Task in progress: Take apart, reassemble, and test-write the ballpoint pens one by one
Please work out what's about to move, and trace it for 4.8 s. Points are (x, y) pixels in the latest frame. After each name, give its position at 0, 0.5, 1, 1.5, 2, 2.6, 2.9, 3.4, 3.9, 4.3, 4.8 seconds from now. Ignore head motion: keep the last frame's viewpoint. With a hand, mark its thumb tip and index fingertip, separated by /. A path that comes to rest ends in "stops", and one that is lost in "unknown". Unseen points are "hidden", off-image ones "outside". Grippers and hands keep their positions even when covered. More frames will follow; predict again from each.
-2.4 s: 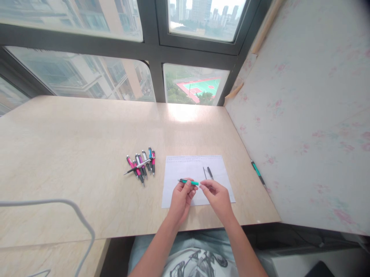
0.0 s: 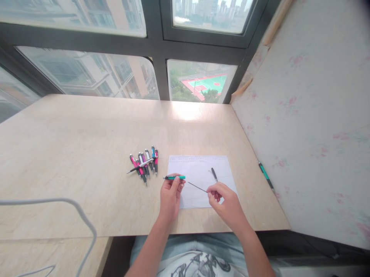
green ballpoint pen (barrel): (175, 178) (180, 179) (190, 183) (190, 185) (190, 184) (191, 183) (191, 183) (187, 182) stops
thin ink refill: (198, 188) (200, 186) (205, 187) (206, 189) (203, 189) (204, 187) (204, 186) (200, 184) (199, 183) (200, 179) (200, 180)
small metal spring: (209, 170) (209, 170) (209, 170) (209, 170) (209, 170) (209, 170) (209, 170) (210, 170) (206, 174) (216, 178) (210, 180)
left hand: (179, 178)/(178, 176) (184, 180)/(184, 178) (195, 185)/(194, 182) (195, 187)/(195, 185) (193, 186)/(192, 183) (194, 185)/(194, 183) (194, 185)/(193, 183) (190, 184)/(189, 181) (189, 183)/(188, 180) stops
right hand: (212, 195)/(208, 196) (214, 193)/(210, 195) (211, 189)/(209, 193) (212, 187)/(217, 200) (206, 192)/(205, 193) (207, 189)/(206, 190) (208, 190)/(206, 190) (214, 172)/(211, 173) (208, 174)/(205, 176) (219, 179)/(218, 178) (213, 182)/(213, 181)

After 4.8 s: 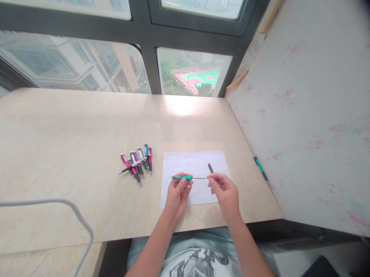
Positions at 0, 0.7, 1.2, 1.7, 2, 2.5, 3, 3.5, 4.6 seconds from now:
black pen grip with metal tip: (210, 168) (210, 168) (209, 167) (215, 175) (217, 179) (216, 179) (219, 179) (218, 179) (205, 183)
left hand: (186, 180)/(184, 176) (187, 179)/(186, 176) (188, 180)/(187, 176) (187, 179)/(186, 176) (187, 178)/(186, 175) (187, 179)/(186, 176) (187, 179)/(186, 176) (188, 180)/(187, 176) (192, 183)/(192, 180)
right hand: (210, 180)/(210, 178) (202, 182)/(202, 177) (211, 172)/(210, 172) (222, 178)/(219, 174) (226, 181)/(221, 179) (224, 181)/(221, 180) (225, 181)/(224, 178) (224, 181)/(224, 177) (209, 186)/(209, 184)

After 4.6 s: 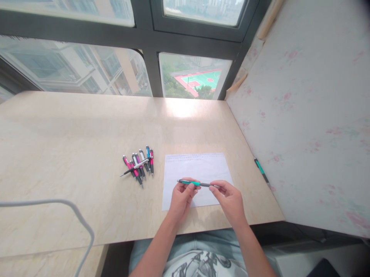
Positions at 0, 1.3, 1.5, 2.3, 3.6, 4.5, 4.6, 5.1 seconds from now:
black pen grip with metal tip: (206, 185) (207, 187) (208, 186) (208, 185) (206, 185) (207, 185) (208, 185) (199, 196)
right hand: (211, 187)/(211, 186) (212, 187)/(209, 189) (212, 189)/(210, 187) (209, 188)/(208, 188) (215, 189)/(213, 185) (214, 186)/(215, 195) (214, 185)/(216, 195) (206, 188)/(202, 189)

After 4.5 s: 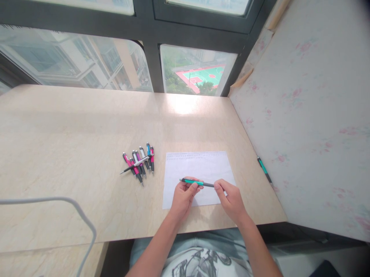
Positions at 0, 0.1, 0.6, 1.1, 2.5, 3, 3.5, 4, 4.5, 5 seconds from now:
green ballpoint pen (barrel): (193, 182) (193, 182) (192, 178) (223, 176) (231, 177) (230, 178) (229, 176) (229, 176) (232, 175) (234, 172)
black pen grip with metal tip: (209, 185) (210, 185) (201, 195) (209, 187) (218, 187) (217, 190) (217, 190) (217, 188) (220, 188) (227, 187)
left hand: (198, 183)/(197, 181) (198, 183)/(197, 181) (195, 181)/(196, 181) (198, 187)/(200, 188) (189, 183)/(190, 186) stops
right hand: (217, 185)/(217, 195) (216, 185)/(218, 195) (208, 187)/(203, 188) (227, 174)/(220, 170) (236, 177)/(239, 163) (234, 179)/(239, 170) (232, 178)/(239, 166) (233, 177)/(238, 167) (235, 176)/(241, 167) (232, 168)/(232, 169)

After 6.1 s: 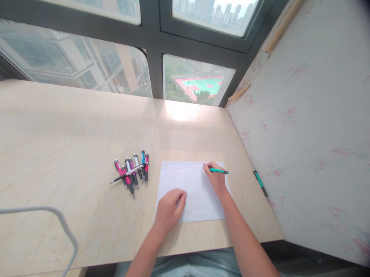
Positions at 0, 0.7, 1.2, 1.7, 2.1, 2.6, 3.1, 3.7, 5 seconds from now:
green ballpoint pen (barrel): (220, 171) (218, 169) (218, 169) (218, 169) (218, 170) (220, 169) (233, 166) (228, 185) (240, 178)
black pen grip with metal tip: (209, 168) (206, 167) (206, 168) (206, 168) (205, 168) (208, 168) (217, 168) (222, 200) hidden
right hand: (205, 165)/(207, 172) (205, 163)/(207, 171) (205, 164)/(207, 172) (205, 164)/(207, 172) (206, 164)/(208, 172) (206, 164)/(209, 172) (224, 158)/(215, 167) (220, 184)/(230, 175) (236, 182)/(242, 173)

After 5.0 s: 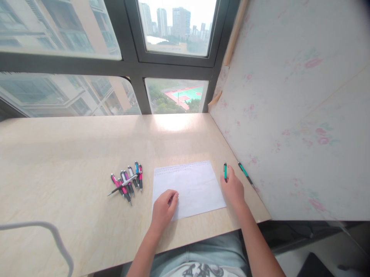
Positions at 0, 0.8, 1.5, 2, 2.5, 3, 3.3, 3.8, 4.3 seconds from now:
green ballpoint pen (barrel): (225, 172) (232, 172) (241, 169) (241, 170) stops
silver-white ballpoint pen with black grip: (123, 185) (123, 185) (123, 185) (123, 185) (123, 185) (123, 185) (124, 184) (126, 182) (182, 194)
left hand: (176, 195)/(178, 199) (177, 195)/(178, 199) (177, 196)/(178, 198) (176, 196)/(178, 198) (178, 198)/(181, 201) (171, 194)/(175, 190) (136, 184)/(137, 178) (138, 180)/(137, 178) (177, 193)/(175, 190)
right hand: (223, 176)/(228, 167) (237, 179)/(236, 179) (245, 176)/(246, 178) (247, 177)/(246, 177) (205, 188)/(203, 190) (203, 190)/(202, 192) (203, 190)/(202, 192) (204, 191)/(201, 192) (206, 192)/(203, 190)

